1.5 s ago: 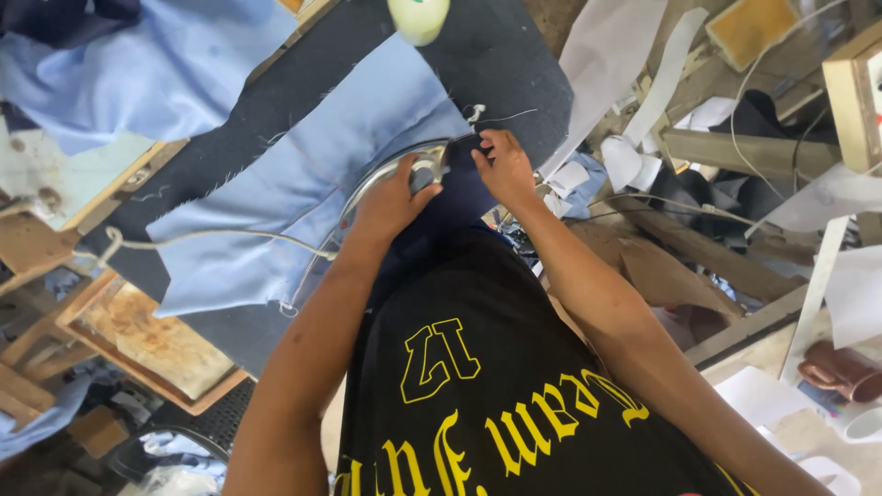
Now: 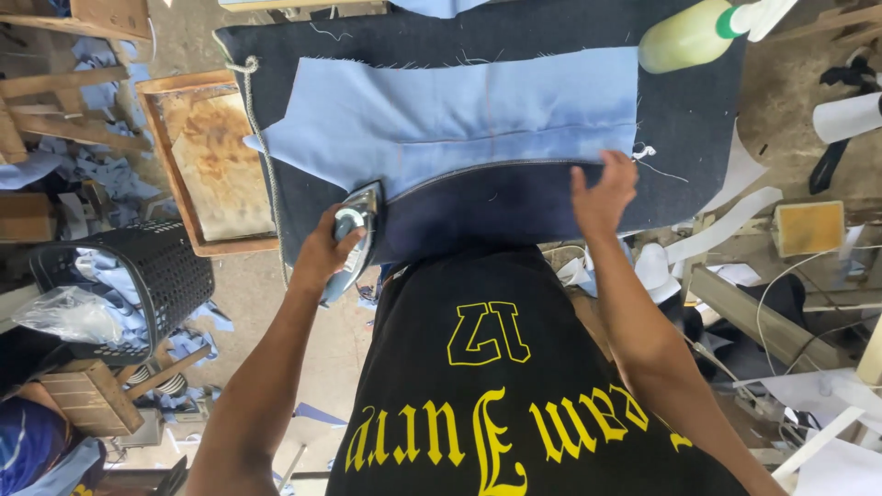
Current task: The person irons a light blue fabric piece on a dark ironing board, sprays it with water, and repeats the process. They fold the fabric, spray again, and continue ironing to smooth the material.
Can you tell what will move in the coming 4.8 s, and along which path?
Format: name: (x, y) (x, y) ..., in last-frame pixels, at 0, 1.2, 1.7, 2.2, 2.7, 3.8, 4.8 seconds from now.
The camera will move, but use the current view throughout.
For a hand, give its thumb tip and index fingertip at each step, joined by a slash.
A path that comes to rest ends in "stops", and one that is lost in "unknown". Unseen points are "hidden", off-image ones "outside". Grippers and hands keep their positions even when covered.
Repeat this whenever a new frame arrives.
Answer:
blue and chrome clothes iron: (350, 241) (345, 176) (391, 160) (421, 146) (461, 136) (541, 122) (582, 122)
left hand: (366, 231)/(346, 208) (389, 184)/(370, 158) (431, 175)/(420, 143) (459, 171)/(452, 133) (496, 163)/(490, 125) (576, 157)/(571, 118) (617, 156)/(606, 121)
right hand: (574, 171)/(598, 154) (464, 158)/(460, 117) (473, 159)/(470, 113) (519, 148)/(519, 105) (567, 153)/(576, 111) (625, 138)/(627, 130) (632, 156)/(650, 116)

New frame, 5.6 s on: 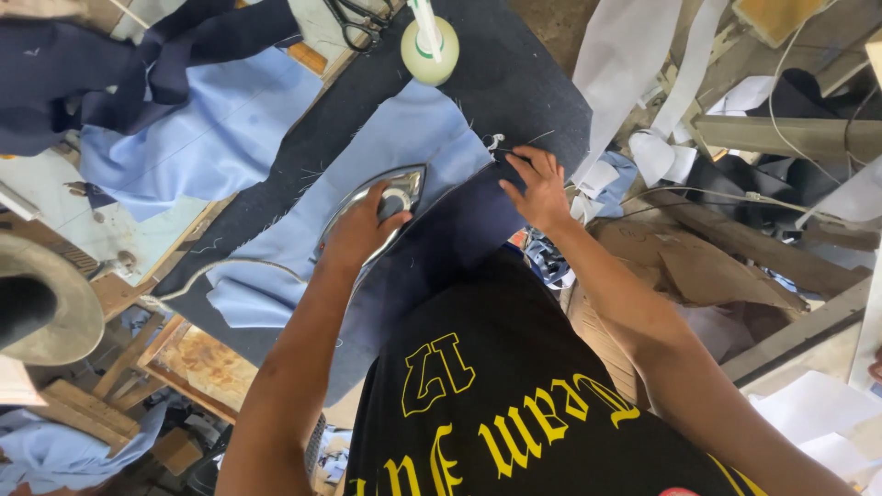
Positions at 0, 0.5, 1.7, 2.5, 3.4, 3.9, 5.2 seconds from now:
blue and chrome clothes iron: (372, 214) (361, 229) (375, 216) (335, 281) (317, 301) (318, 287) (266, 367)
light blue and navy fabric piece: (379, 186) (374, 184) (371, 190) (384, 206) (376, 202) stops
left hand: (409, 213)/(387, 183) (393, 236)/(372, 204) (401, 199)/(373, 175) (356, 272)/(333, 249) (345, 293)/(323, 269) (347, 280)/(327, 252) (292, 347)/(264, 335)
right hand: (502, 183)/(506, 158) (502, 195)/(509, 193) (511, 195)/(518, 177) (511, 194)/(518, 169) (409, 261)/(400, 240) (450, 228)/(445, 208) (335, 269)/(309, 255)

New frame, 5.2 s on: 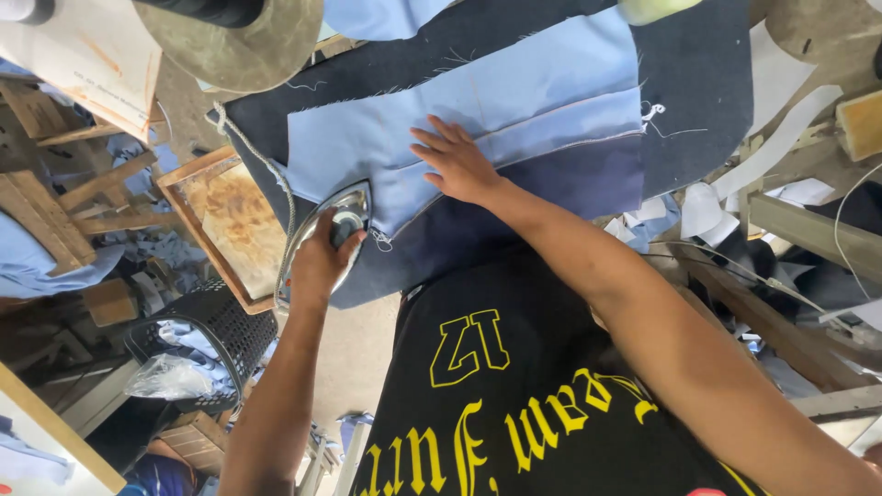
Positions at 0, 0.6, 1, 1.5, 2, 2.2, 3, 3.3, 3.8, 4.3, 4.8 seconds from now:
blue and chrome clothes iron: (328, 240) (356, 219) (340, 233) (397, 182) (436, 152) (442, 153) (456, 148) (476, 138) (513, 124) (541, 118) (550, 114)
left hand: (366, 231)/(335, 208) (395, 214)/(370, 189) (375, 222)/(350, 195) (433, 193)/(419, 156) (482, 170)/(468, 133) (489, 171)/(475, 132) (506, 167)/(491, 127) (523, 160)/(508, 118) (565, 147)/(550, 106) (604, 135)/(585, 95) (611, 135)/(592, 94)
right hand: (429, 175)/(414, 147) (412, 191)/(386, 142) (453, 175)/(433, 122) (497, 154)/(489, 98) (591, 149)/(626, 108) (598, 146)/(630, 108) (600, 135)/(614, 97) (609, 125)/(621, 89) (625, 98)/(631, 87) (631, 90)/(641, 91) (633, 116)/(630, 73)

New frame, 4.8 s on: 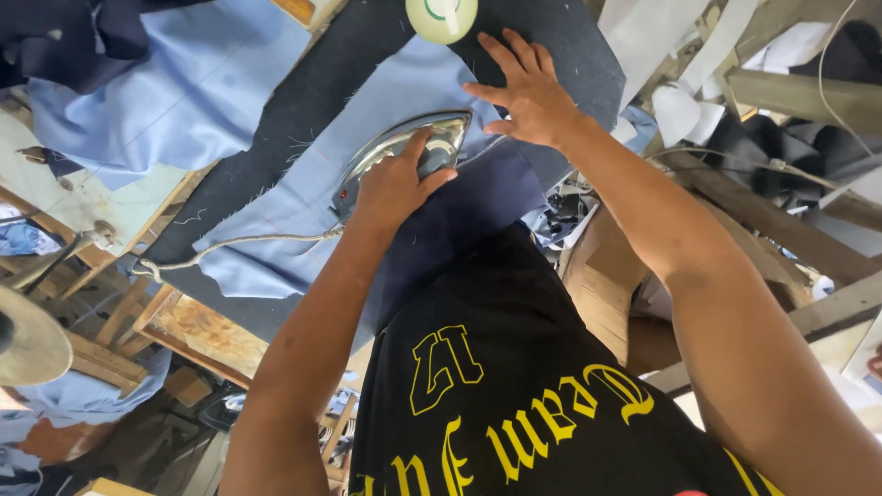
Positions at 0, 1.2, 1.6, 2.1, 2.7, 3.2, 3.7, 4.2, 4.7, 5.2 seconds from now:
blue and chrome clothes iron: (404, 158) (251, 371) (290, 368) (244, 348) (230, 370) stops
light blue and navy fabric piece: (365, 172) (374, 190) (368, 186) (340, 213) (272, 279) (339, 241) (325, 239) (211, 246) (343, 215) (341, 236)
left hand: (454, 173)/(428, 132) (234, 358)/(214, 362) (247, 375)/(248, 374) (194, 355)/(204, 360) (184, 391)/(143, 411) (299, 340)/(290, 331) (271, 335)/(285, 332) (161, 380)/(187, 366) (313, 328)/(324, 326) (315, 351)/(324, 348)
right hand: (482, 131)/(460, 90) (496, 142)/(503, 135) (492, 141)/(501, 112) unknown

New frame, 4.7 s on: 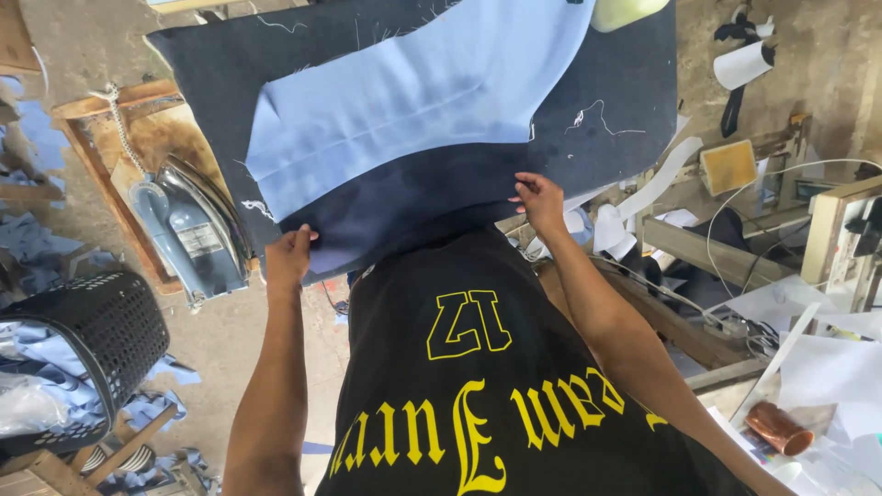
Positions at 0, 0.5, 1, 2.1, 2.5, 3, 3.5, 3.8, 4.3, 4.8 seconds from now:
light blue and navy fabric piece: (411, 131) (403, 145) (405, 155) outside (648, 473) (652, 474) (652, 474) (652, 474) (652, 474) hidden
light blue and navy fabric piece: hidden hidden hidden outside outside outside outside (693, 375) (597, 236) (772, 74)
left hand: (307, 228)/(314, 235) (307, 249)/(313, 253) (307, 254)/(311, 256) outside (614, 433)/(604, 417) (569, 341)/(563, 323) (577, 388)/(622, 369) (546, 354)/(572, 317) (523, 218)/(539, 211) (568, 74)/(573, 79)
right hand: (517, 184)/(516, 173) (505, 214)/(508, 201) (510, 217)/(521, 211) unknown

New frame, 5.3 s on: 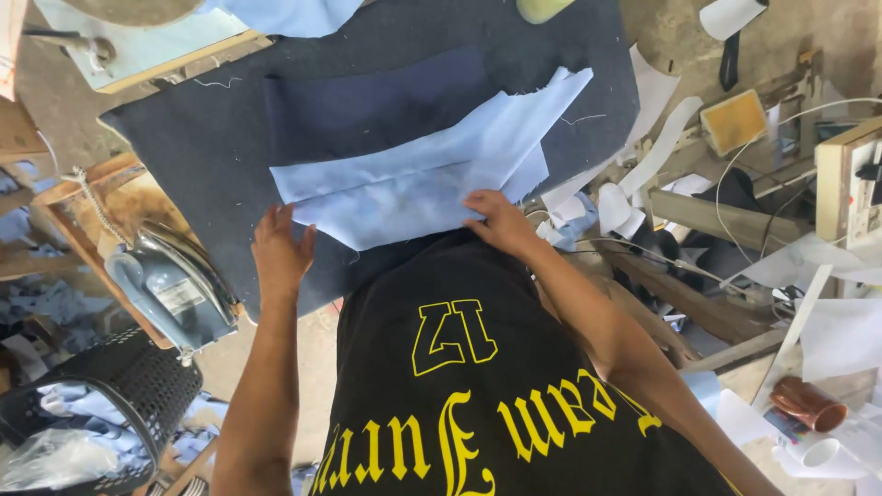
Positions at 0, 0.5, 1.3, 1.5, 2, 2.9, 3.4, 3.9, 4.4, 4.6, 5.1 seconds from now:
light blue and navy fabric piece: (407, 158) (382, 151) (294, 108) (369, 109) (363, 159) (379, 176) stops
pale yellow spray bottle: (543, 8) (543, 8) (543, 8) (543, 8) (543, 8) (543, 8) (543, 8) (543, 8) (543, 8) (543, 8) outside
left hand: (311, 227)/(293, 204) (415, 220)/(390, 180) (126, 176)/(155, 165) (245, 203)/(252, 200) (273, 273)/(277, 270) (315, 230)/(313, 216) (334, 198)/(324, 172) (336, 201)/(322, 174) (347, 235)/(336, 207) (344, 238)/(333, 213) (337, 242)/(328, 226)
right hand: (471, 214)/(469, 197) (457, 168)/(463, 161) (526, 116)/(507, 92) (475, 169)/(458, 159) (479, 213)/(471, 208) (452, 182)/(453, 157) (431, 185)/(434, 141) (434, 186)/(435, 143) (483, 163)/(502, 124) (540, 46)/(602, 3) outside

